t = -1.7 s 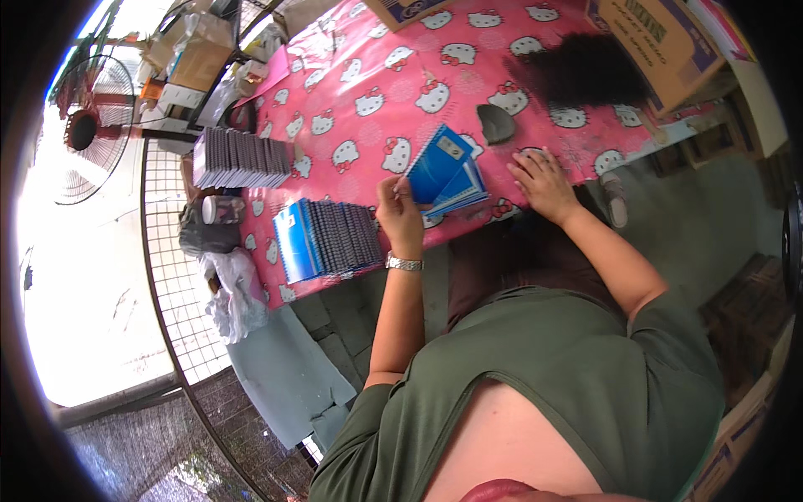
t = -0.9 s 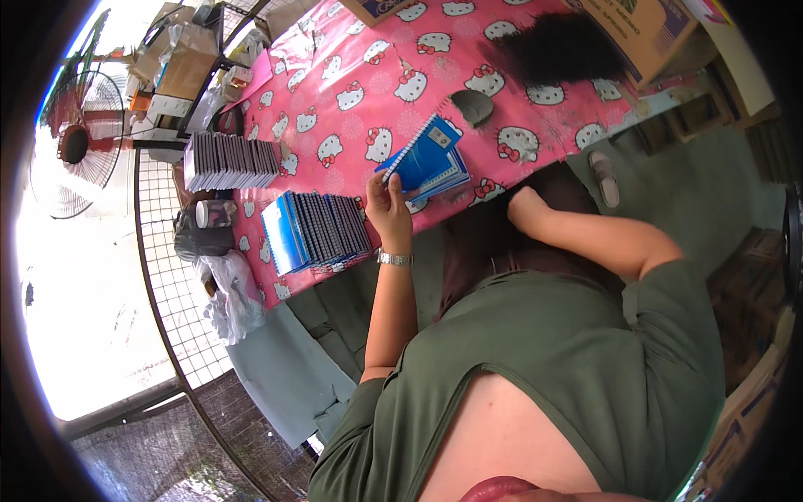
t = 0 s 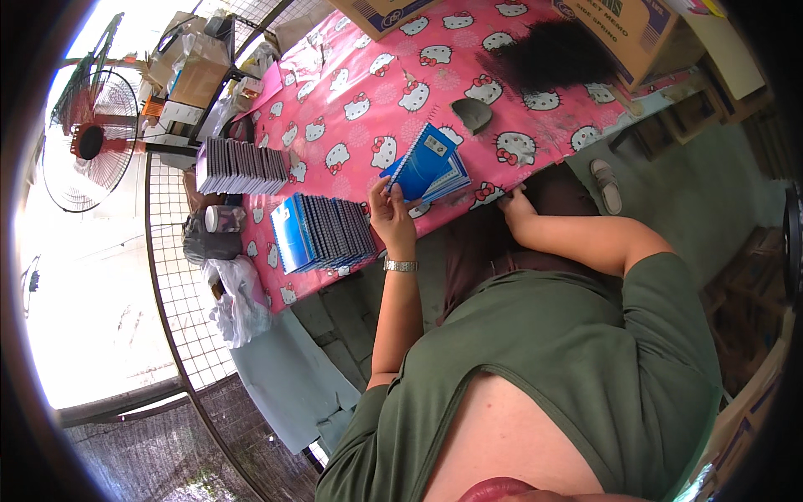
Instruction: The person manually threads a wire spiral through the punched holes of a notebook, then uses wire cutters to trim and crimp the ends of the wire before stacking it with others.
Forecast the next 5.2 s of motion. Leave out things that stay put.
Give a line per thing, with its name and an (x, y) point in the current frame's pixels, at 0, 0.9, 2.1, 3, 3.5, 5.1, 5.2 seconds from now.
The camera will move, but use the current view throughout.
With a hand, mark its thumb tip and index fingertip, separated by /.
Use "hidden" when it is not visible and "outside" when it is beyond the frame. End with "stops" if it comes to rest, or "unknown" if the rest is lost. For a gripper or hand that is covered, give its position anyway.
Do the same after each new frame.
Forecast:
blue-handled wire cutters: hidden (411, 205) (451, 173) (503, 138) stops
blue pocket notebook: (422, 161) (427, 167) (339, 183) (290, 240) stops
blue pocket notebook: (447, 178) (447, 178) (447, 178) (447, 178) (421, 173) (413, 175) (413, 174)
black wire spiral: hidden hidden hidden hidden (465, 139) (443, 168) (444, 169)
left hand: (396, 185)/(393, 181) (402, 198)/(398, 194) (314, 213)/(307, 197) (284, 238)/(272, 226) (440, 203)/(440, 182) (424, 180)/(424, 164) (424, 181)/(424, 164)
right hand: (513, 219)/(509, 211) (438, 229)/(424, 192) (473, 198)/(458, 166) (500, 56)/(505, 53) (470, 144)/(461, 134) (444, 168)/(433, 153) (445, 170)/(434, 153)

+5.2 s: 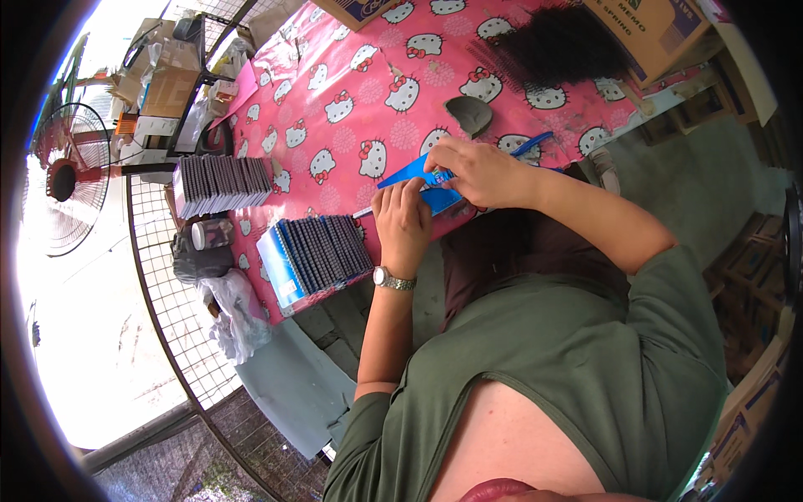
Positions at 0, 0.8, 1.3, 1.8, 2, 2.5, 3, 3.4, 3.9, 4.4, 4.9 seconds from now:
blue-handled wire cutters: (529, 144) (529, 144) (529, 144) (529, 144) (529, 144) (529, 144) (413, 222) (413, 229) (526, 160) stops
dark grey rubber pad: (469, 114) (439, 181) (443, 156) (417, 167) (414, 166) (442, 112) stops
blue pocket notebook: (408, 191) (413, 196) (423, 190) (426, 193) (426, 186) (419, 166) (414, 163) (408, 161) (275, 266) stops
blue pocket notebook: hidden hidden hidden (425, 205) (425, 205) (425, 205) (425, 205) (425, 205) (425, 205) (425, 205) (413, 177)
black wire spiral: (442, 184) (455, 196) (463, 188) (450, 187) (445, 177) (407, 161) (401, 158) (399, 162) (255, 274) hidden hidden
left hand: (420, 196)/(419, 179) (426, 199)/(412, 186) (438, 191)/(414, 177) (410, 193)/(400, 179) (411, 188)/(401, 177) (392, 191)/(385, 186) (389, 195)/(383, 185) (390, 203)/(381, 188) (266, 296)/(258, 291) (374, 237)/(362, 225) (408, 186)/(405, 170)
right hand: (443, 186)/(430, 166) (447, 177)/(431, 173) (449, 165)/(427, 169) (426, 173)/(416, 167) (418, 170)/(411, 168) (484, 148)/(479, 110) (443, 219)/(428, 186) (426, 227)/(417, 209) (500, 118)/(502, 105) (498, 62)/(494, 48) (454, 166)/(441, 158)

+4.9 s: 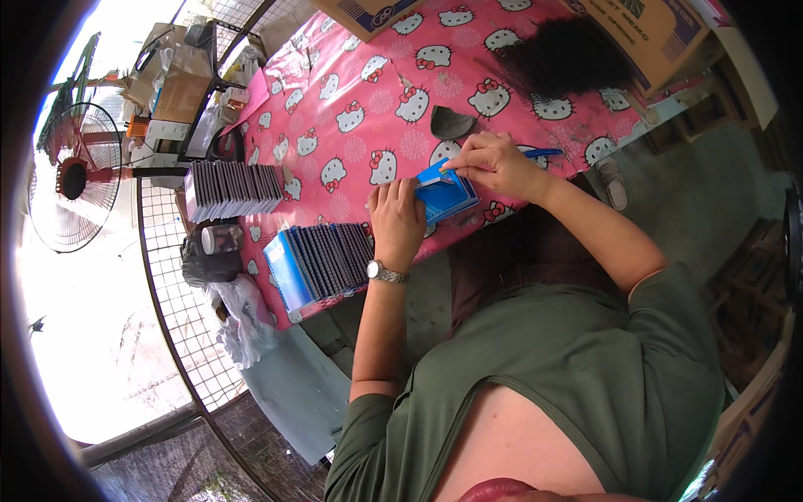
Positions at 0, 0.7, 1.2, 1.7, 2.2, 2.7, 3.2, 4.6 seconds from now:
blue-handled wire cutters: (540, 153) (540, 153) (540, 153) (540, 153) (540, 153) (540, 153) (540, 153) (509, 188)
dark grey rubber pad: (450, 123) (450, 123) (446, 130) (468, 168) (465, 168) (425, 174) (440, 139) (461, 136)
blue pocket notebook: (424, 187) (420, 193) (429, 192) (443, 194) (438, 194) (436, 198) (442, 192) (266, 292)
black wire spiral: (457, 176) (453, 180) (466, 191) (475, 193) (469, 191) (454, 191) (439, 184) (277, 264)
left hand: (418, 196)/(415, 180) (441, 186)/(432, 170) (430, 193)/(427, 176) (453, 198)/(436, 183) (453, 198)/(429, 178) (417, 195)/(407, 183) (421, 189)/(410, 179) (259, 256)/(258, 246)
right hand: (463, 177)/(450, 169) (453, 173)/(438, 155) (443, 151)/(442, 126) (459, 179)/(453, 176) (447, 181)/(447, 173) (425, 181)/(423, 176) (437, 157)/(445, 136) (522, 184)/(513, 162)

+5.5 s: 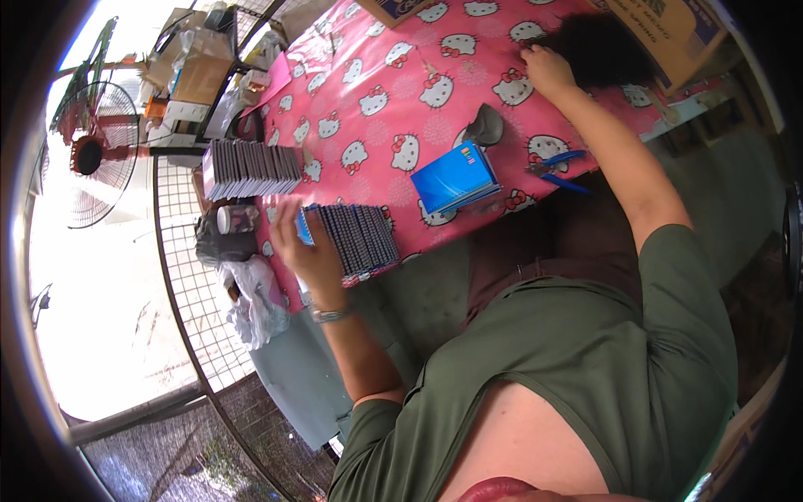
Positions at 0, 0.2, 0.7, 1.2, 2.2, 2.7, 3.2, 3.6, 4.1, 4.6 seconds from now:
dark grey rubber pad: (484, 127) (484, 127) (484, 127) (484, 127) (479, 150) (472, 161) (462, 147) (451, 144) (442, 158) (490, 122)
blue pocket notebook: (452, 179) (454, 171) (448, 171) (441, 172) (464, 176) (461, 179) (462, 178) (460, 174) (458, 179) (453, 156)
black wire spiral: hidden (522, 57) (478, 162) (474, 163) (493, 171) (492, 177) (492, 174) (475, 164) (468, 173) (442, 149)
left hand: (325, 215)/(311, 202) (460, 200)/(461, 180) (443, 177)/(441, 163) (453, 169)/(448, 154) (464, 178)/(452, 163) (472, 184)/(455, 165) (455, 178)/(440, 160) (437, 175)/(428, 161) (439, 178)/(427, 163) (425, 179)/(416, 171)
right hand: (528, 61)/(524, 55) (514, 63)/(507, 53) (483, 160)/(472, 150) (474, 161)/(461, 144) (483, 166)/(477, 158) (488, 169)/(468, 153) (470, 150)/(458, 152) (455, 155)/(450, 153) (451, 161)/(446, 158) (503, 135)/(504, 100)

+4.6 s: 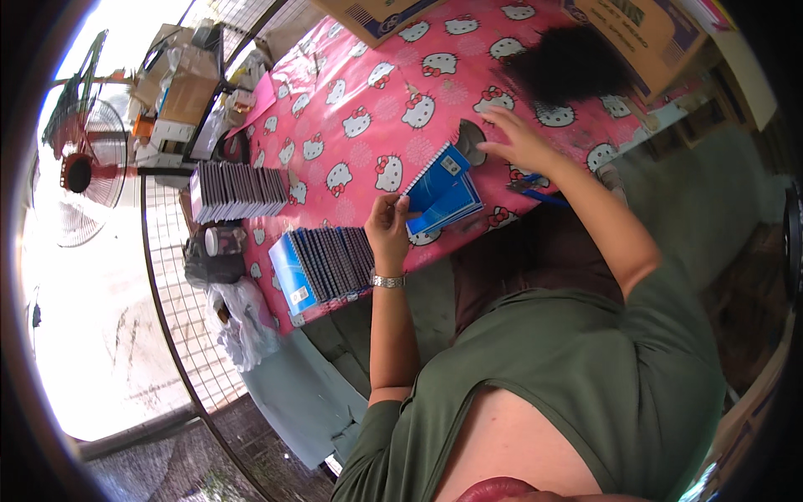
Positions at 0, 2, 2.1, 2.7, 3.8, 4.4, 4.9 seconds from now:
dark grey rubber pad: (470, 141) (470, 141) (470, 141) (470, 141) (470, 141) (454, 152) (479, 179)
blue pocket notebook: (435, 177) (287, 272) stops
blue pocket notebook: (452, 205) (452, 205) (452, 205) (433, 193) (430, 198) (431, 202) (449, 203)
black wire spiral: hidden hidden hidden (502, 100) (460, 189) (458, 198) (481, 199)
left hand: (409, 199)/(400, 192) (303, 286)/(289, 289) (355, 259)/(341, 255) (448, 221)/(451, 202) (448, 197)/(437, 182) (433, 202)/(423, 191) (463, 204)/(445, 188)
right hand: (484, 153)/(485, 118) (514, 83)/(517, 79) (515, 79)/(517, 77) (503, 110)/(492, 97) (462, 192)/(448, 172) (462, 165)/(444, 149) (480, 190)/(459, 180)

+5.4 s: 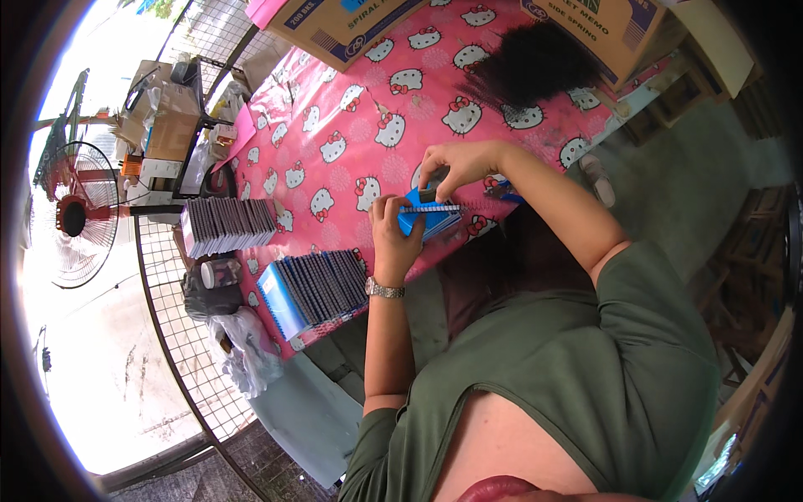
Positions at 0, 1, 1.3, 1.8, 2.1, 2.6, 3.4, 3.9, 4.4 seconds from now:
blue-handled wire cutters: (504, 192) (497, 199) (416, 242) (364, 270) (470, 209) (495, 194) stops
dark grey rubber pad: (430, 192) (447, 151) stops
blue pocket notebook: (427, 216) (411, 197) (415, 196) (405, 198) (255, 315) (280, 299) stops
blue pocket notebook: (439, 223) (439, 223) (439, 223) (439, 223) (439, 223) (439, 223) (403, 208) stops
black wire spiral: (445, 208) (402, 189) (405, 191) (404, 194) (253, 305) hidden hidden hidden hidden
left hand: (422, 216)/(406, 200) (386, 219)/(386, 219) (391, 219)/(390, 214) (388, 232)/(380, 220) (233, 305)/(232, 291) (265, 311)/(254, 298) (405, 214)/(403, 201) (414, 207)/(406, 198) (424, 212)/(416, 199)
right hand: (441, 207)/(421, 197) (510, 207)/(505, 178) (454, 243)/(444, 209) (425, 245)/(416, 229) (498, 204)/(491, 182) (487, 102)/(489, 95) (441, 193)/(428, 188) (437, 199)/(426, 193) (442, 202)/(429, 185)

